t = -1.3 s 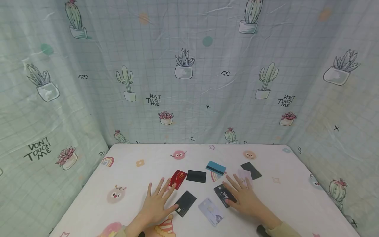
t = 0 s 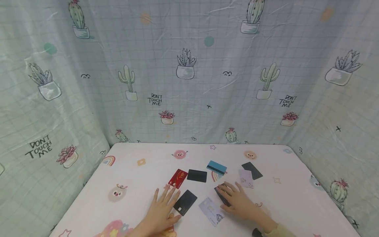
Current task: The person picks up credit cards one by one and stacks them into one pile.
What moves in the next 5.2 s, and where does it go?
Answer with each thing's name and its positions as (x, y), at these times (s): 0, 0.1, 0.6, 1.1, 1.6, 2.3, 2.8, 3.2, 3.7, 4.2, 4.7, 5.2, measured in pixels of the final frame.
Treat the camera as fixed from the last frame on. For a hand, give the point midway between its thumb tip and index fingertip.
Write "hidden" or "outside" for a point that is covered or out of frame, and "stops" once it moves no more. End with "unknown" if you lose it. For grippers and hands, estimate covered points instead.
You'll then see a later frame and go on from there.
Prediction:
right hand: (218, 198) (217, 198) (211, 202) (206, 203) (200, 203) (194, 202) (190, 200) (187, 199) stops

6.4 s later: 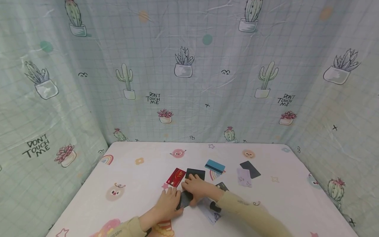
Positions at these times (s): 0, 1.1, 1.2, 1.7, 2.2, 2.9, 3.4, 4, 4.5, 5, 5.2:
black credit card with chip: (185, 199) (187, 197) (187, 196) (190, 193) stops
left hand: (180, 202) (180, 198) (180, 197) stops
right hand: (185, 199) (187, 196) (188, 195) (193, 193) (195, 192) stops

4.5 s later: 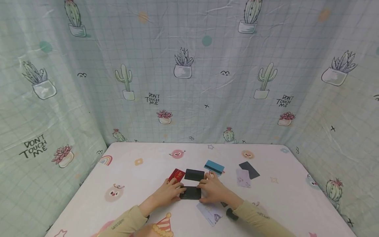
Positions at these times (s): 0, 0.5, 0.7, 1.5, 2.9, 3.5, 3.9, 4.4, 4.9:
left hand: (182, 196) (182, 196) (182, 196) (183, 197) (196, 208) (202, 210) (204, 211) (207, 210) (207, 211)
right hand: (196, 195) (196, 195) (196, 195) (199, 196) (209, 204) (212, 210) (211, 214) stops

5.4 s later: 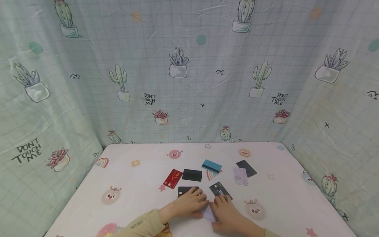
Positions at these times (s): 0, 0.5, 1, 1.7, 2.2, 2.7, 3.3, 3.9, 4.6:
pale lavender credit card: (207, 212) (208, 212) (208, 212) (207, 209) (207, 207) (204, 205) (202, 203) (197, 198) (192, 193)
left hand: (206, 210) (205, 210) (205, 210) (203, 209) (200, 208) (197, 207) (193, 205) (188, 200) (184, 197)
right hand: (210, 215) (209, 215) (210, 214) (210, 211) (209, 209) (208, 208) (206, 205) (201, 199) (196, 195)

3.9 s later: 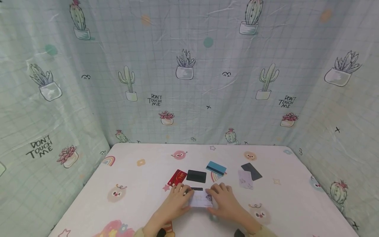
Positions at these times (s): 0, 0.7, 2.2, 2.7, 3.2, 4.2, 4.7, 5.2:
pale lavender credit card: (201, 199) (196, 194) stops
left hand: (192, 201) (187, 197) stops
right hand: (205, 200) (199, 196) stops

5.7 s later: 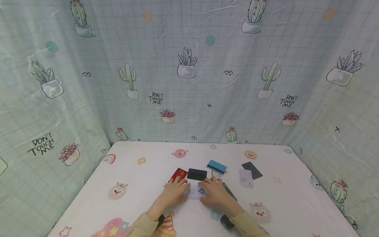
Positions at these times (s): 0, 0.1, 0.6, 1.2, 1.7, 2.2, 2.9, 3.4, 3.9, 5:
left hand: (187, 192) (188, 191) (188, 187) (189, 180) (192, 176) stops
right hand: (198, 192) (198, 191) (201, 187) (204, 181) (204, 178) (201, 178) stops

